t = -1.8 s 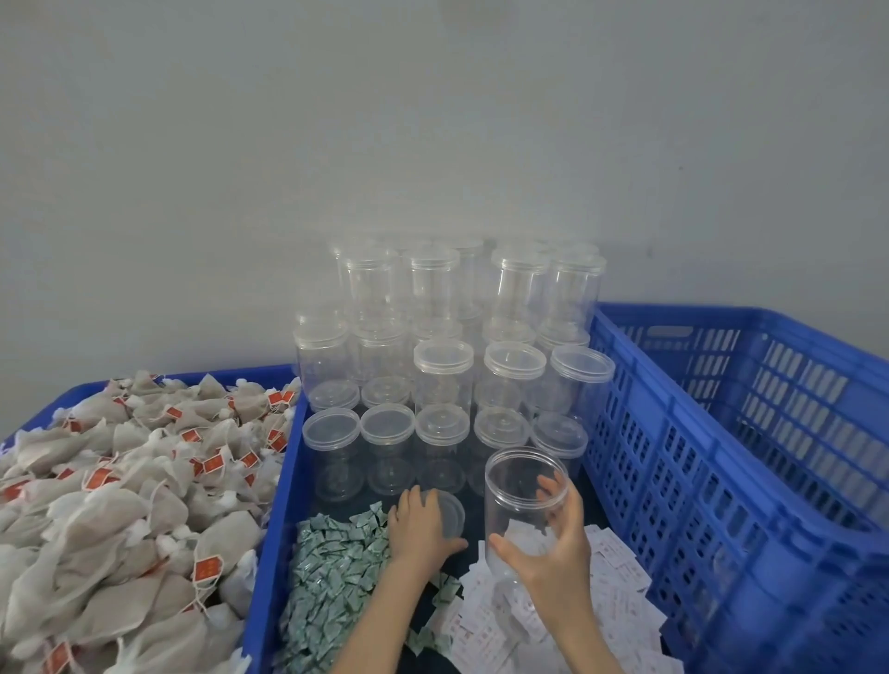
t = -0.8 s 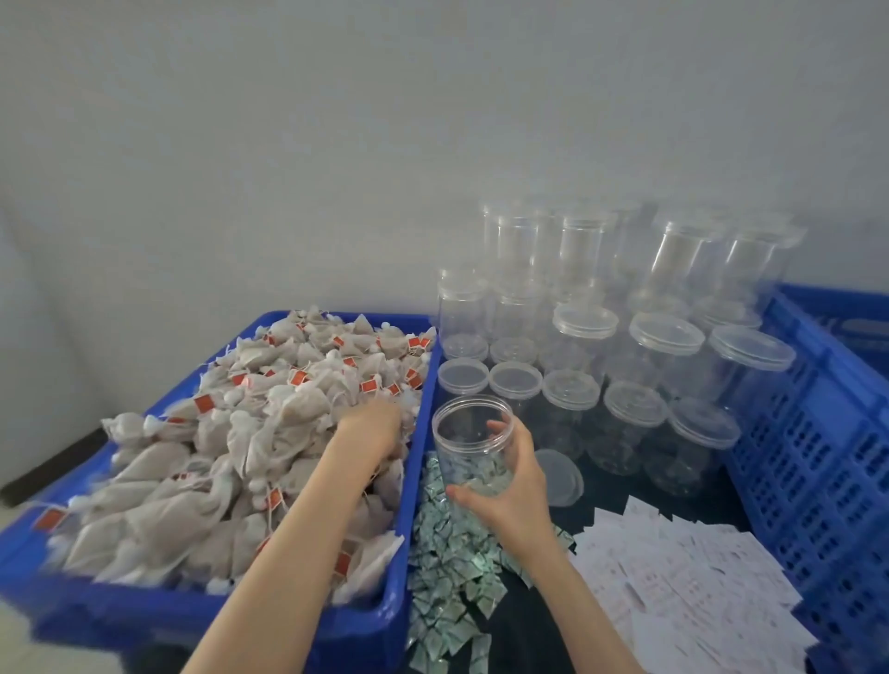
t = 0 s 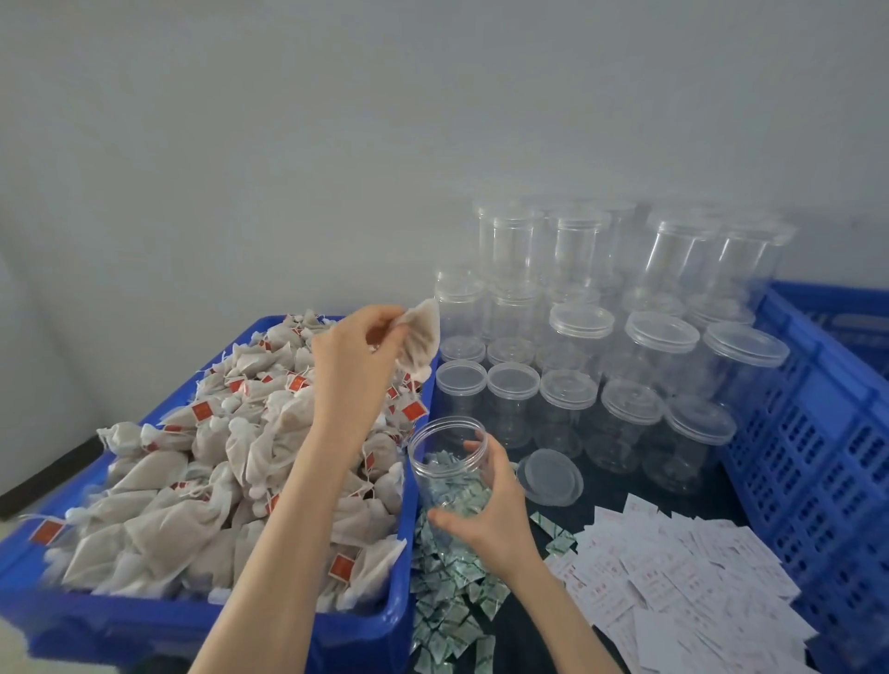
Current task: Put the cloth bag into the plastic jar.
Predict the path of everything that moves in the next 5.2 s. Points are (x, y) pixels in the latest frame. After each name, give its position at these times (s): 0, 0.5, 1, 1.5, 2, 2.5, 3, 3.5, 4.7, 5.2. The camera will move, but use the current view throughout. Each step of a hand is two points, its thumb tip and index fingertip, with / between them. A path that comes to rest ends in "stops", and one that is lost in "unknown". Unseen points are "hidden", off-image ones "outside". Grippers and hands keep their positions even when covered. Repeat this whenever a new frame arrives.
clear plastic jar: (451, 477) (462, 477) (468, 457) (462, 467) (467, 469) (466, 470) (461, 471) (455, 472) (468, 468) (469, 473)
white cloth bag with red tag: (418, 338) (470, 417) (477, 483) (472, 494) (472, 497) (476, 503) hidden hidden hidden hidden
white cloth bag with red tag: hidden hidden hidden hidden (462, 434) (480, 493) (472, 501) (465, 504) (477, 498) (477, 507)
white cloth bag with red tag: hidden hidden hidden hidden hidden hidden hidden (331, 369) (468, 452) (468, 484)
left hand: (402, 320)/(407, 311) (465, 397)/(471, 393) (412, 384)/(422, 376) (301, 391)/(310, 369) (487, 437)/(480, 429) (432, 394)/(441, 385) (315, 392)/(327, 381) (316, 342)/(321, 335) (467, 441)/(483, 442) (467, 453)/(478, 472)
right hand: (423, 519)/(465, 430) (428, 505)/(472, 423) (438, 501)/(483, 416) (430, 513)/(477, 428) (428, 509)/(477, 426) (438, 517)/(480, 434) (432, 519)/(477, 433) (425, 520)/(469, 434) (430, 507)/(479, 426) (430, 511)/(474, 428)

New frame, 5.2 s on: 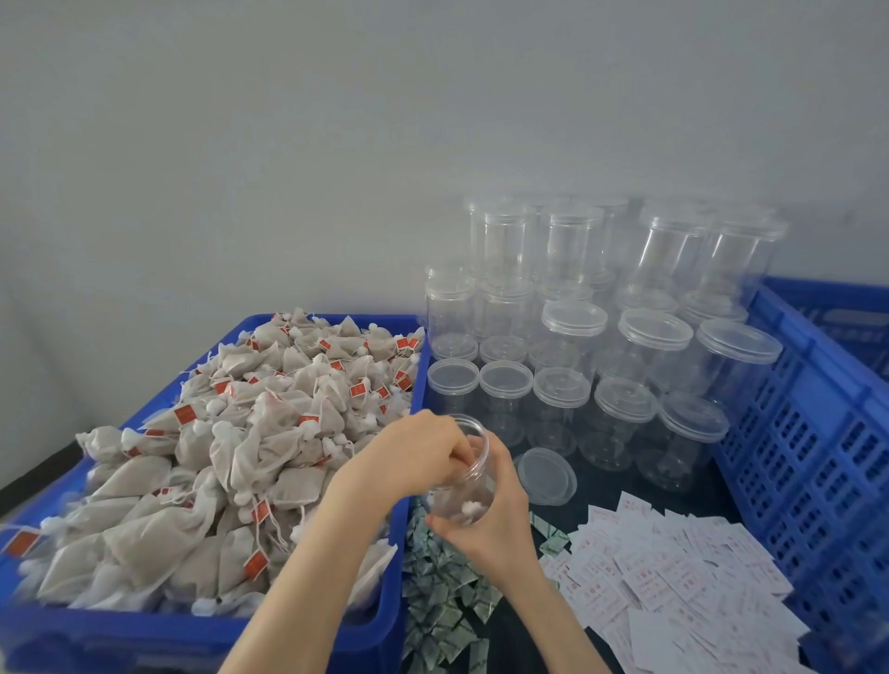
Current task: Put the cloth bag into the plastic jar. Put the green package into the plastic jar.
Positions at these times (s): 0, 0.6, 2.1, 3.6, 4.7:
clear plastic jar: (461, 475) (457, 473) (457, 472) (457, 476) (552, 478)
white cloth bag with red tag: hidden hidden (321, 378) (426, 381) (565, 484)
left hand: (459, 455)/(470, 473) (339, 397)/(340, 383) (345, 411)/(348, 402) (411, 354)/(430, 365) (483, 408)/(500, 407)
right hand: (421, 515)/(465, 429) (421, 526)/(466, 436) (426, 525)/(473, 433) (422, 530)/(472, 437) (512, 520)/(565, 443)

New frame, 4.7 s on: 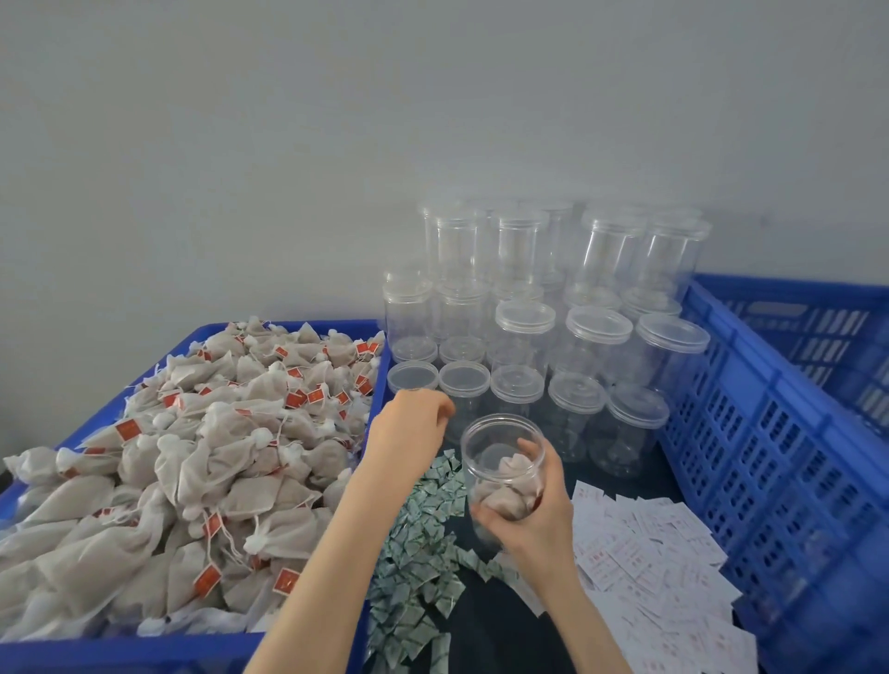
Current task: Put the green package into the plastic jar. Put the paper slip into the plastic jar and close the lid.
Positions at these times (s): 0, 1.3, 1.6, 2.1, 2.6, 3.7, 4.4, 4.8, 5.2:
clear plastic jar: (504, 470) (534, 490) (531, 494) (548, 497) (589, 478) (599, 462) (614, 465) (586, 471) (591, 461)
white cloth bag with red tag: (517, 475) (549, 490) (545, 491) (566, 493) (607, 476) (617, 460) (633, 463) (611, 463) (616, 454)
small green packet: hidden hidden (478, 432) (530, 455) (585, 480) (594, 463) (611, 465) hidden hidden
white paper slip: hidden hidden hidden hidden hidden hidden (541, 416) (584, 463) (583, 462)
left hand: (438, 407)/(455, 405) (434, 469)/(443, 464) (475, 401)/(477, 405) (539, 478)/(556, 478) (528, 448)/(537, 443) (590, 527)/(587, 525) (530, 410)/(538, 400) (575, 451)/(581, 437) (588, 420)/(600, 403)
right hand: (467, 513)/(517, 436) (497, 538)/(548, 458) (493, 543)/(543, 459) (506, 541)/(559, 457) (546, 519)/(608, 442) (561, 494)/(619, 427) (571, 501)/(632, 431) (543, 508)/(600, 437) (552, 501)/(606, 429)

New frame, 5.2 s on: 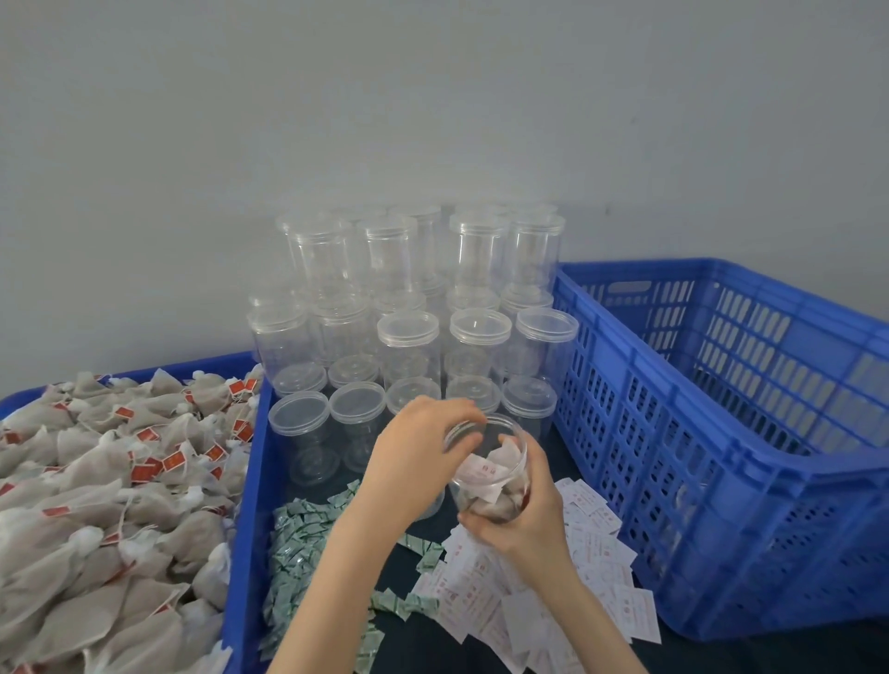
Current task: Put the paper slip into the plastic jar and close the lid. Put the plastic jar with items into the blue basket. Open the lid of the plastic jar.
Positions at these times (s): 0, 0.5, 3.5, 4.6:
clear plastic jar: (488, 470) (459, 460) (695, 396) (675, 480)
white cloth bag with red tag: (510, 457) (478, 435) hidden hidden
white paper slip: (481, 472) (455, 450) hidden hidden
left hand: (478, 431)/(487, 410) (475, 472)/(438, 386) (456, 443)/(466, 434) (435, 368)/(357, 331)
right hand: (455, 522)/(498, 434) (465, 458)/(485, 391) (660, 422)/(663, 423) (442, 463)/(456, 466)

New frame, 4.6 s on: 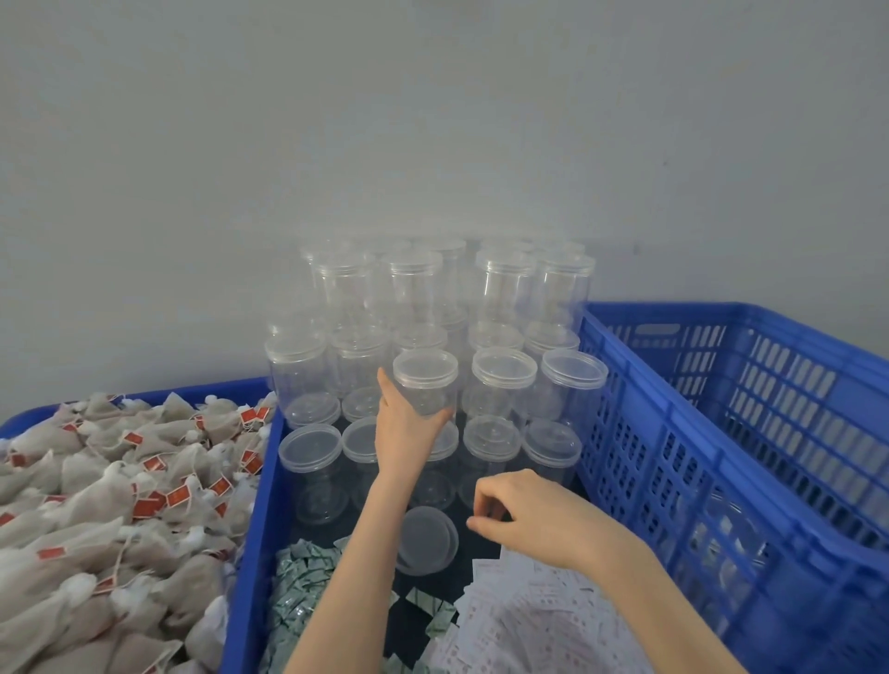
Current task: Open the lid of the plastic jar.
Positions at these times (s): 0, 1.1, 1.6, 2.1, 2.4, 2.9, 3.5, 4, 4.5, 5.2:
clear plastic jar: (428, 402) (439, 490) (451, 507) (439, 532) (445, 535) (438, 527) (441, 528) (455, 538) stops
clear plastic lid: (425, 367) (432, 433) (438, 462) (427, 482) (429, 486) (422, 478) (422, 485) (436, 496) (437, 512) (429, 503)
left hand: (454, 409)/(375, 366) (457, 447)/(418, 373) (487, 461)/(402, 406) (470, 505)/(436, 404) (491, 512)/(381, 391) (485, 493)/(411, 401) (472, 487)/(432, 409) (467, 519)/(434, 411) (467, 537)/(448, 437) (481, 507)/(429, 441)
right hand: (461, 520)/(476, 524) (422, 537)/(436, 432) (399, 529)/(451, 448) (381, 566)/(434, 459) (401, 560)/(454, 457) (392, 560)/(447, 459) (391, 571)/(447, 465) (406, 576)/(456, 467) (413, 589)/(461, 482) (404, 585)/(461, 479)

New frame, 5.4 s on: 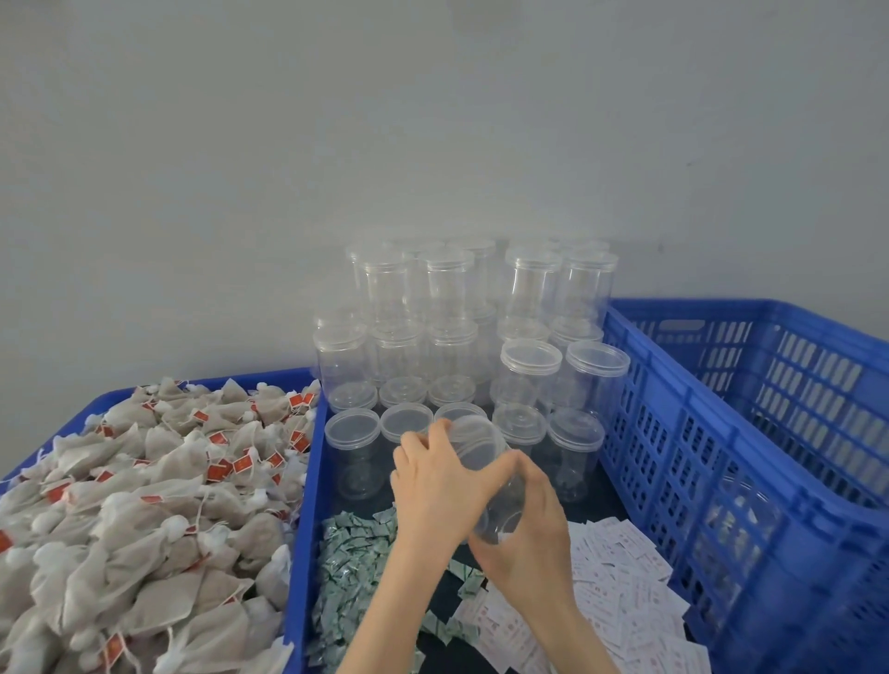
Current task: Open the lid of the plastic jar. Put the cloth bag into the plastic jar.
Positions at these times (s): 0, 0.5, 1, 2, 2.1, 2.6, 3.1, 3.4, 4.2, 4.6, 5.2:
clear plastic jar: (493, 497) (550, 493) (552, 502) (417, 505) (395, 511) (355, 530) (351, 541) (343, 545) (354, 539) (347, 538) (342, 543)
clear plastic lid: (469, 445) (459, 471) (476, 507) (464, 523) stops
white cloth bag with red tag: hidden hidden hidden hidden hidden hidden (266, 441) (278, 410) (350, 575) (341, 578) (336, 585)
left hand: (515, 452)/(448, 413) (491, 486)/(443, 439) (501, 527)/(474, 482) (363, 436)/(342, 411) (320, 463)/(306, 437) (245, 530)/(265, 507) (241, 427)/(257, 414) (250, 391)/(282, 383) (342, 491)/(359, 491) (183, 515)/(184, 508) (192, 440)/(189, 432)
right hand: (458, 531)/(508, 455) (505, 530)/(571, 456) (513, 543)/(570, 468) (376, 564)/(426, 458) (354, 575)/(403, 460) (316, 603)/(368, 477) (314, 612)/(365, 484) (305, 617)/(356, 489) (319, 609)/(368, 486) (309, 612)/(362, 488) (304, 620)/(358, 494)

